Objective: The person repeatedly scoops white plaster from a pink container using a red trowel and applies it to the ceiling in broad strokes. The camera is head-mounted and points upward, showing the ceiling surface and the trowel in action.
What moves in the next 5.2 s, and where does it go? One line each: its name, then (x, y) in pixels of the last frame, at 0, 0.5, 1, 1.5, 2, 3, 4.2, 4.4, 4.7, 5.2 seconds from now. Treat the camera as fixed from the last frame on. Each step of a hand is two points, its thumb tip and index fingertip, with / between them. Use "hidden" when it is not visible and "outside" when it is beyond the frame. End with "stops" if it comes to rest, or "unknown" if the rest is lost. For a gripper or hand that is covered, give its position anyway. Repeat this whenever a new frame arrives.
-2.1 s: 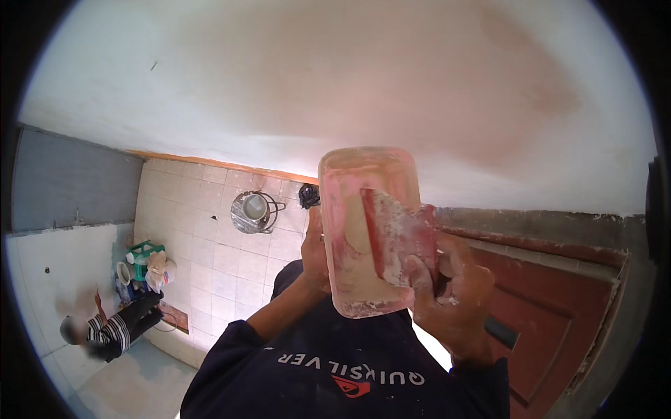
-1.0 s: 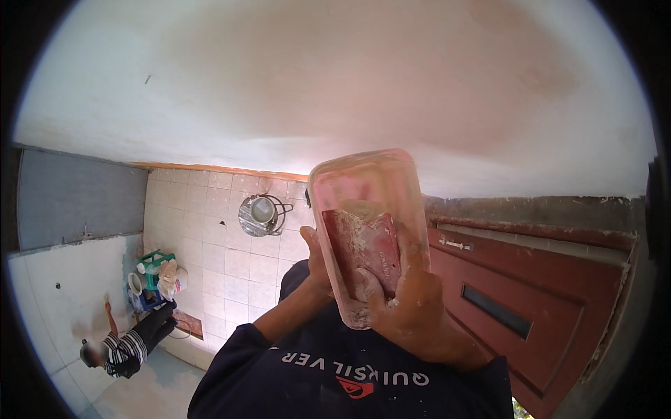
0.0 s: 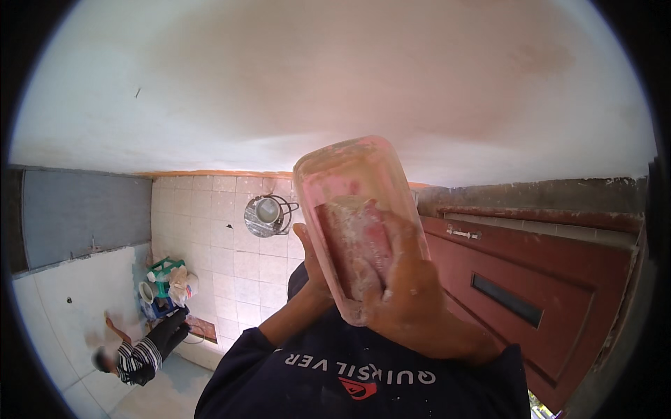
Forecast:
red plastic trowel: (354, 248) (361, 246) (355, 270) (358, 291) (358, 264) (352, 262) (372, 287) (355, 299) (370, 295) (366, 288)
right hand: (369, 265)/(386, 210) (372, 265)/(390, 212) (371, 296)/(389, 244) (369, 310)/(389, 260) (364, 287)/(390, 230) (364, 284)/(381, 233) (379, 308)/(405, 262) (366, 315)/(385, 275) (364, 324)/(383, 281) (386, 311)/(401, 276)

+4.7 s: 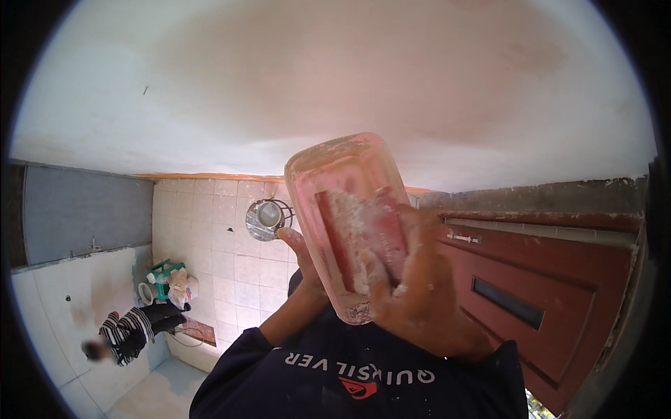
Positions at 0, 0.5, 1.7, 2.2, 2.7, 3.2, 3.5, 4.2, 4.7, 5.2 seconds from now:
pink plastic container: (350, 224) (346, 220) (336, 219) (318, 213) (305, 218) (300, 215) (298, 210) (289, 213) (284, 208) (298, 203)
red plastic trowel: (362, 239) (357, 229) (332, 239) (318, 236) (304, 233) (297, 225) (299, 218) (298, 202) (284, 211) (303, 201)
left hand: (266, 231)/(324, 184) (261, 229)/(323, 178) (262, 234)/(321, 190) (283, 241)/(323, 203) (280, 234)/(318, 201) (274, 231)/(311, 200) (277, 222)/(312, 194) (278, 220)/(310, 194) (276, 220)/(307, 195) (284, 211)/(313, 189)
right hand: (357, 270)/(374, 224) (378, 254)/(389, 216) (348, 251)/(363, 220) (334, 248)/(342, 218) (322, 260)/(337, 218) (311, 241)/(325, 203) (310, 237)/(325, 209) (309, 217)/(324, 188) (303, 236)/(310, 197) (316, 217)/(328, 188)

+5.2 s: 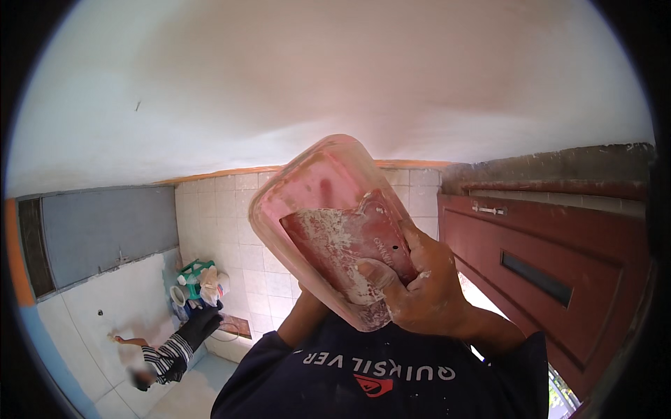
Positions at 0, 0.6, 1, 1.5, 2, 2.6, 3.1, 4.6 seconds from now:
pink plastic container: (337, 229) (347, 226) (343, 222) (345, 217) (367, 210) (357, 207) (380, 190) (361, 206)
red plastic trowel: (349, 246) (393, 234) (350, 240) (359, 233) (397, 222) (469, 200) (465, 170) hidden
left hand: (323, 242)/(350, 209) (328, 233)/(352, 202) (328, 235)/(352, 205) (328, 231)/(351, 204) (338, 222)/(358, 198) (346, 206)/(359, 184) (352, 186)/(361, 171) (315, 201)/(366, 185)
right hand: (366, 266)/(374, 226) (415, 243)/(415, 205) (377, 267)/(383, 227) (376, 250)/(384, 215) (417, 217)/(411, 201) (500, 203)/(481, 165) (484, 194)/(480, 162) unknown

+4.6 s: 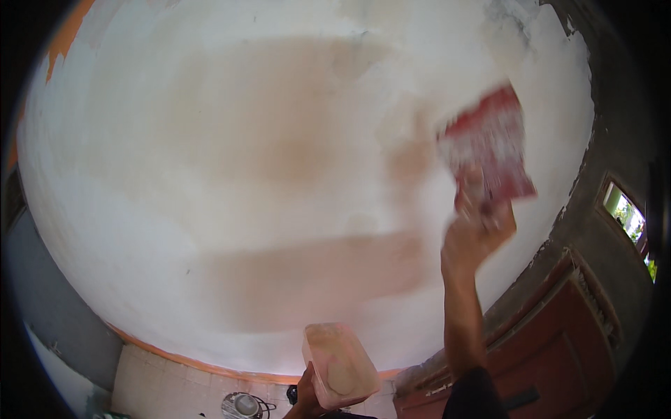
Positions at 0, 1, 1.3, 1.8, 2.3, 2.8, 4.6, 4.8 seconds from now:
pink plastic container: (340, 365) (318, 359) (312, 361) (309, 358) (311, 360) (308, 356) (310, 350) (312, 356)
red plastic trowel: (486, 147) (360, 111) (394, 99) (380, 117) (363, 126) (329, 161) (383, 251) (374, 287)
left hand: (308, 360)/(342, 353) (284, 361)/(310, 349) (280, 361)/(307, 349) (280, 359)/(303, 346) (281, 359)/(306, 347) (282, 357)/(300, 345) stops
right hand: (463, 183)/(471, 165) (367, 144)/(366, 118) (405, 136)/(405, 107) (410, 162)/(401, 117) (393, 162)/(379, 126) (355, 186)/(343, 160) (400, 274)/(394, 263) (408, 290)/(388, 286)

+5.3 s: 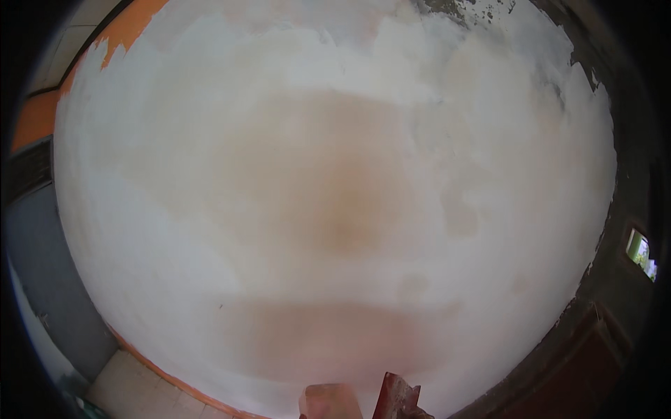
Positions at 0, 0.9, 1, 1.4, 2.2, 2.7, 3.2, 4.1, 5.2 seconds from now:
pink plastic container: (331, 405) outside outside outside outside (373, 415) (371, 417) outside outside
red plastic trowel: (396, 400) (398, 403) (399, 402) (409, 407) (428, 413) (426, 406) (402, 406) (371, 417) (375, 416)
left hand: (310, 411)/(330, 406) (312, 409)/(338, 406) (314, 410)/(341, 407) outside/(341, 415) outside/(361, 418) (342, 418)/(362, 411) outside/(360, 414) outside outside/(338, 415)
right hand: (406, 409)/(412, 414) (408, 403)/(413, 384) (409, 403)/(413, 386) (420, 408)/(416, 401) (441, 412)/(446, 396) (435, 405)/(444, 392) (408, 407)/(416, 397) outside/(387, 412) outside/(394, 408)

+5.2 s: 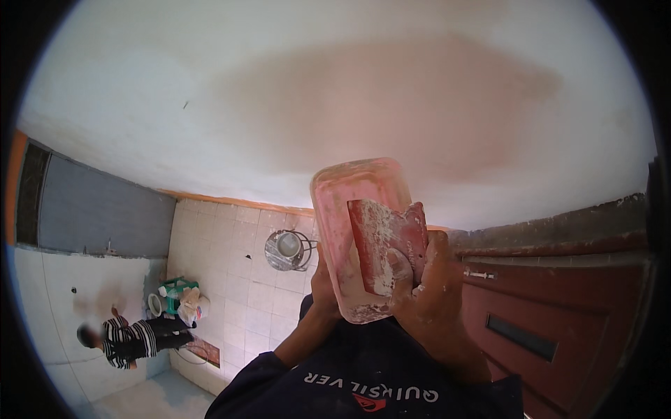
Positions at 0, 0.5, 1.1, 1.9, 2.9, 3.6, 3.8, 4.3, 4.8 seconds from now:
pink plastic container: (366, 239) (373, 242) (376, 240) (373, 245) (370, 242) (365, 240) (359, 241) (352, 235) (352, 233)
red plastic trowel: (388, 246) (389, 248) (417, 241) (392, 247) (383, 244) (402, 255) (394, 254) (383, 245) (368, 232)
left hand: (319, 248)/(349, 227) (326, 248)/(359, 230) (323, 249)/(365, 230) (328, 250)/(358, 236) (330, 253)/(355, 234) (322, 253)/(355, 234) (320, 253)/(353, 234) (312, 252)/(342, 229) (323, 252)/(339, 228)
right hand: (399, 261)/(418, 236) (399, 263)/(416, 246) (418, 254)/(439, 245) (400, 256)/(418, 249) (392, 253)/(410, 233) (407, 261)/(428, 244) (401, 258)/(422, 239) (391, 250)/(406, 240) (376, 241)/(391, 228)

